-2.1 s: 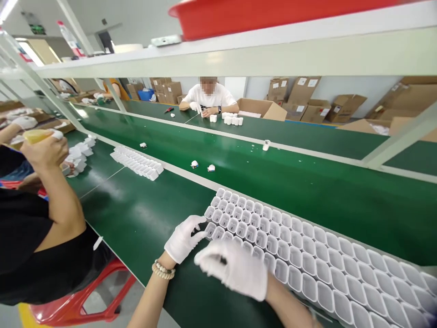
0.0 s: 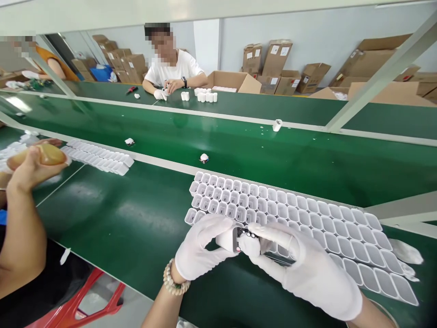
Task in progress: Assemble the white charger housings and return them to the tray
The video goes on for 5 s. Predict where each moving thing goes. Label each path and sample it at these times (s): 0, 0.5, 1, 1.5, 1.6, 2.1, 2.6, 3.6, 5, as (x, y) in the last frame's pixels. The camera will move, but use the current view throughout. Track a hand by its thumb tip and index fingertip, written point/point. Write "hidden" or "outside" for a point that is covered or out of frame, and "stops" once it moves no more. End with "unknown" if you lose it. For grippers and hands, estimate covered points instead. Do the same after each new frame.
white charger housing: (228, 240) (229, 242) (230, 241) (230, 235) (231, 217) (271, 170) (295, 175) outside outside
white charger housing: (194, 188) (194, 188) (194, 188) (194, 188) (194, 188) (194, 188) (186, 193) (220, 222) (216, 223)
white-capped charger circuit module: (249, 243) (245, 245) (239, 241) hidden hidden hidden hidden hidden hidden
white-capped charger circuit module: (204, 158) (204, 158) (204, 158) (204, 158) (204, 158) (204, 158) (245, 171) (227, 219) (223, 220)
left hand: (235, 250)/(235, 225) (240, 254)/(242, 228) (241, 256)/(233, 225) (243, 238)/(241, 217) (237, 225)/(236, 201) (194, 196)/(201, 196) (193, 191)/(195, 194) (227, 232)/(226, 204) (231, 235)/(226, 209)
right hand: (255, 253)/(243, 233) (248, 253)/(240, 239) (237, 261)/(240, 250) (236, 232)/(237, 239) (237, 215)/(234, 217) (264, 165)/(265, 159) (252, 171)/(252, 169) (245, 237)/(244, 224) (237, 233)/(239, 240)

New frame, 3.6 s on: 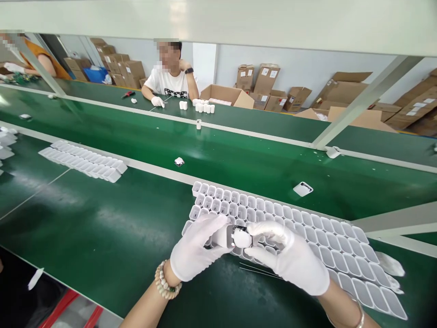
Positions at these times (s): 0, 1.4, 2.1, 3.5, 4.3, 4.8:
white charger housing: (223, 237) (221, 239) (227, 245) (272, 184) (299, 190) (339, 198)
white charger housing: (197, 189) (197, 189) (197, 189) (197, 189) (192, 189) (226, 205)
white-capped charger circuit module: (179, 161) (179, 161) (179, 161) (179, 161) (179, 161) (268, 192)
left hand: (227, 247)/(229, 218) (232, 250)/(229, 223) (230, 253)/(230, 231) (191, 202)/(190, 182) (148, 182)/(143, 183) (223, 212)/(227, 193)
right hand: (247, 253)/(245, 238) (240, 249)/(240, 256) (230, 258)/(228, 247) (263, 187)/(265, 185) (256, 184)/(258, 181) (262, 198)/(261, 188)

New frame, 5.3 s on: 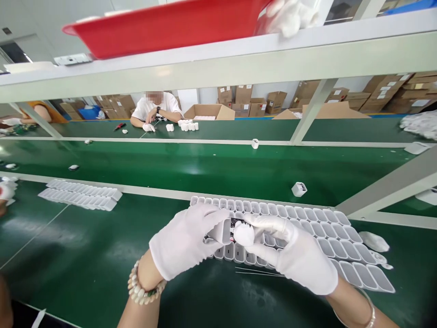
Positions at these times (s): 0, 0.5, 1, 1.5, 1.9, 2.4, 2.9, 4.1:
white charger housing: (221, 231) (222, 235) (223, 234) (229, 236) (236, 238) (243, 258) (249, 264) (243, 260)
white-capped charger circuit module: (242, 234) (241, 236) (240, 233) (245, 234) (254, 238) hidden hidden hidden
left hand: (219, 239)/(230, 220) (216, 238)/(224, 237) (221, 237)/(227, 235) (230, 242)/(233, 223) (240, 244)/(241, 224) (235, 275)/(244, 245) (244, 289)/(246, 258) (237, 280)/(246, 249)
right hand: (245, 247)/(242, 223) (244, 250)/(235, 232) (247, 245)/(240, 226) (245, 251)/(241, 245) (241, 251)/(246, 255) (248, 237)/(260, 255) (246, 241)/(263, 261) (249, 243)/(267, 258)

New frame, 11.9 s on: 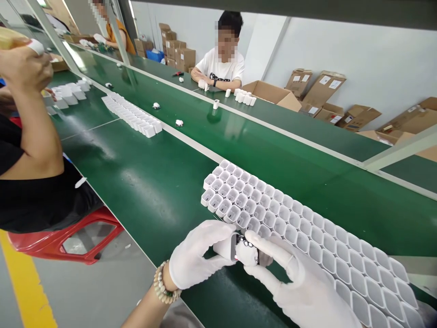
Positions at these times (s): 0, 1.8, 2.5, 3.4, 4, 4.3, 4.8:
white charger housing: (226, 246) (275, 170) (299, 183) stops
white charger housing: (209, 181) (216, 183) (211, 186) (229, 240) (234, 244) (234, 246) (233, 248)
white-capped charger circuit module: (179, 122) (179, 122) (185, 132) (258, 249) (256, 252) (252, 252) (248, 252)
left hand: (233, 257)/(237, 234) (207, 193)/(210, 195) (212, 190)/(211, 190) (230, 249)/(232, 227) (236, 254)/(240, 239) (236, 254)/(245, 241) (236, 257)/(243, 242)
right hand: (252, 261)/(242, 242) (270, 167)/(272, 166) (213, 147)/(214, 143) (252, 255)/(249, 225) (251, 265)/(243, 238) (249, 263)/(252, 270) (246, 263)/(239, 263)

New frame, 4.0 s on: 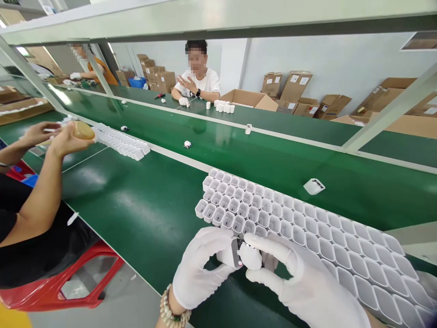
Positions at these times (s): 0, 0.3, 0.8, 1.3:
white-capped charger circuit module: (250, 256) (248, 256) (244, 258) (235, 252)
right hand: (253, 270)/(241, 244) (251, 269)/(255, 276) (248, 270)/(242, 271) (233, 271)/(231, 250)

